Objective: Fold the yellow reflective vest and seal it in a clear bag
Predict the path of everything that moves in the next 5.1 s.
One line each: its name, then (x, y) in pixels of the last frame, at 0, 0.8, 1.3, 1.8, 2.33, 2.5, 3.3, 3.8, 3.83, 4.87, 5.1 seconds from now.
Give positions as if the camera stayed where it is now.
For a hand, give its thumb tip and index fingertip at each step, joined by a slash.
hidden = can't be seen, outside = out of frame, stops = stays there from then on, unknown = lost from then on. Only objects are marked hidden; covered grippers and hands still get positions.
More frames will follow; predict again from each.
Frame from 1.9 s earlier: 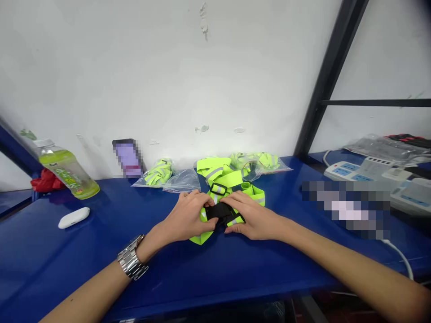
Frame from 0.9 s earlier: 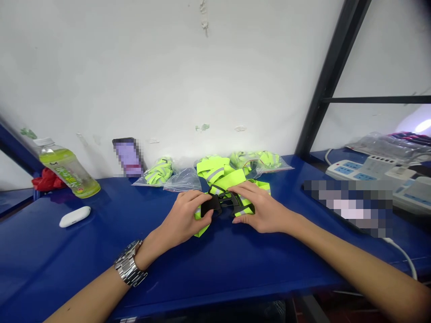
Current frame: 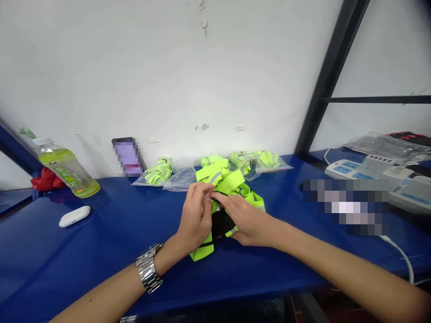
yellow reflective strap vest: (224, 199) (219, 184) (217, 188) (218, 186) (214, 185) (215, 183) (215, 189) (222, 191) (223, 191) (209, 194) (210, 192)
left hand: (209, 196)/(214, 190) (244, 216)/(242, 222) (212, 181)/(210, 174) (226, 190)/(221, 182) (204, 179)/(208, 176) (207, 186)/(215, 186) (213, 207)/(226, 205) (217, 218)/(242, 208) (216, 219)/(241, 208) (223, 229)/(227, 224) (222, 214)/(226, 211)
right hand: (231, 226)/(210, 195) (234, 197)/(232, 180) (236, 209)/(224, 193) (238, 208)/(221, 188) (241, 209)/(225, 191) (244, 207)/(225, 192) (236, 220)/(232, 209) (236, 187)/(234, 182) (236, 190)/(233, 184) (224, 224)/(233, 226) (223, 226)/(232, 231)

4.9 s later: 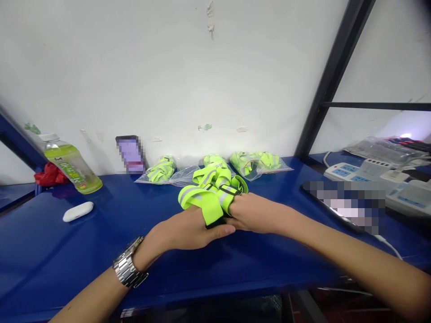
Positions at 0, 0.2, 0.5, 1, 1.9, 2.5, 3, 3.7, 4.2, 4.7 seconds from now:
yellow reflective strap vest: (213, 192) (213, 190) (217, 194) (216, 193) (219, 198) (216, 198) (213, 198) (206, 202) (213, 200) (215, 204)
left hand: (226, 226)/(230, 221) (225, 211)/(229, 209) (229, 229)/(229, 221) (238, 235)/(228, 224) (213, 228)/(228, 223) (206, 216)/(224, 207) (207, 209)/(215, 203) (206, 219)/(210, 223) (207, 206)/(205, 209) (212, 235)/(210, 216)
right hand: (226, 221)/(235, 223) (226, 224)/(234, 228) (224, 241)/(219, 231) (221, 210)/(233, 220) (240, 230)/(235, 235) (229, 217)/(229, 224) (226, 220)/(233, 220) (219, 226)/(235, 230) (217, 200)/(243, 212) (222, 204)/(244, 212)

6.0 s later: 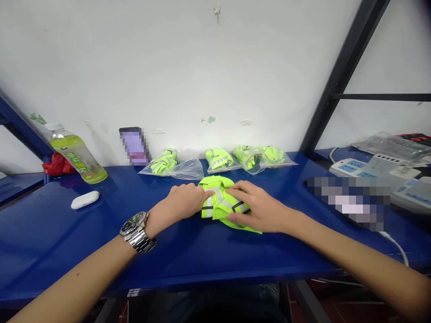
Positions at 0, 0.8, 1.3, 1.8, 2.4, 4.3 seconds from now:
yellow reflective strap vest: (221, 201) (224, 200) (221, 194) (214, 199) (226, 193) (236, 174)
left hand: (211, 194)/(196, 199) (213, 217)/(215, 202) (215, 183)/(200, 195) (203, 188)/(210, 187) (211, 205)/(222, 189) (251, 200)/(230, 159)
right hand: (230, 219)/(225, 197) (237, 203)/(236, 206) (231, 175)/(234, 178) (220, 209)/(219, 183) (219, 202)/(226, 192) (230, 179)/(224, 160)

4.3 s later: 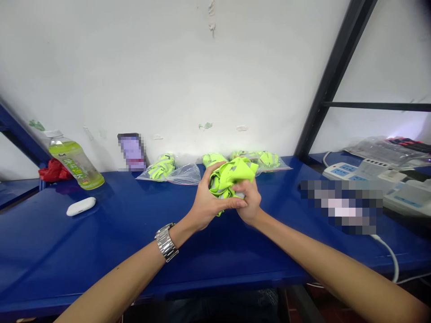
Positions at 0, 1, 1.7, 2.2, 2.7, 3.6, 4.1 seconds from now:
yellow reflective strap vest: (231, 179) (237, 218) (230, 208) (233, 192) (226, 205) (231, 205) (234, 208)
clear plastic bag: (184, 175) (184, 175) (184, 175) (184, 175) (207, 164) (189, 184) (183, 192)
left hand: (245, 204)/(226, 165) (226, 216)/(241, 213) (224, 203)/(235, 182) (184, 177)/(186, 167) (193, 180)/(199, 178) (203, 204)/(207, 184) (208, 207)/(213, 185)
right hand: (226, 184)/(220, 165) (237, 232)/(223, 214) (221, 213)/(215, 194) (227, 193)/(225, 180) (218, 208)/(213, 197) (221, 208)/(215, 200) (227, 215)/(217, 203)

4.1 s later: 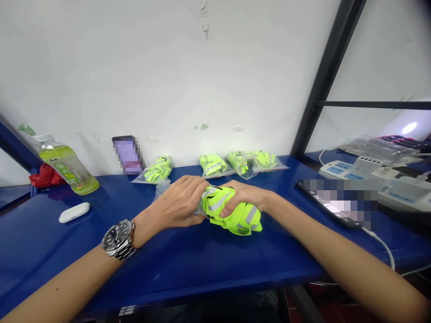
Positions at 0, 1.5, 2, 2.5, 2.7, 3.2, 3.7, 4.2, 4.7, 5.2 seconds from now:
yellow reflective strap vest: (231, 210) (235, 226) (222, 208) (223, 209) (222, 213) (230, 220) (234, 225) (234, 220) (227, 216) (232, 217)
clear plastic bag: (178, 196) (163, 215) (184, 181) (183, 183) (178, 182) (166, 193) (177, 199) (183, 203) (182, 199) (175, 202)
left hand: (204, 210)/(210, 187) (203, 217)/(229, 208) (203, 215)/(200, 203) (198, 200)/(194, 209) (208, 217)/(207, 226) (193, 218)/(213, 193) (202, 222)/(216, 205) (209, 236)/(219, 203) (210, 223)/(217, 203) (205, 221)/(217, 201)
right hand: (224, 218)/(213, 205) (224, 231)/(214, 221) (210, 213)/(204, 196) (209, 209)/(204, 195) (209, 210)/(208, 201) (217, 217)/(212, 206) (214, 221)/(212, 216) (214, 203)/(213, 209) (223, 215)/(214, 214) (229, 211)/(210, 203)

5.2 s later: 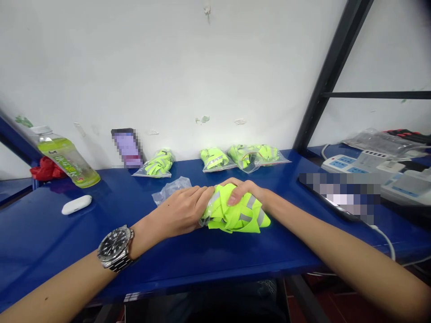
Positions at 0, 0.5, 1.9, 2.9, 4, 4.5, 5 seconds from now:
yellow reflective strap vest: (234, 209) (228, 213) (223, 191) (215, 189) (210, 186) (212, 183) (206, 188)
clear plastic bag: (176, 194) (174, 201) (185, 168) (181, 172) (185, 173) (186, 173) (185, 169)
left hand: (207, 214)/(218, 193) (216, 232)/(219, 191) (201, 205)/(197, 187) (209, 203)/(207, 212) (202, 194)/(197, 201) (204, 191)/(202, 196) (191, 187)/(183, 189)
right hand: (231, 203)/(212, 195) (221, 203)/(215, 202) (223, 180)/(215, 182) (215, 183)/(216, 183) (207, 181)/(206, 172) (211, 177)/(215, 175) (209, 206)/(206, 168)

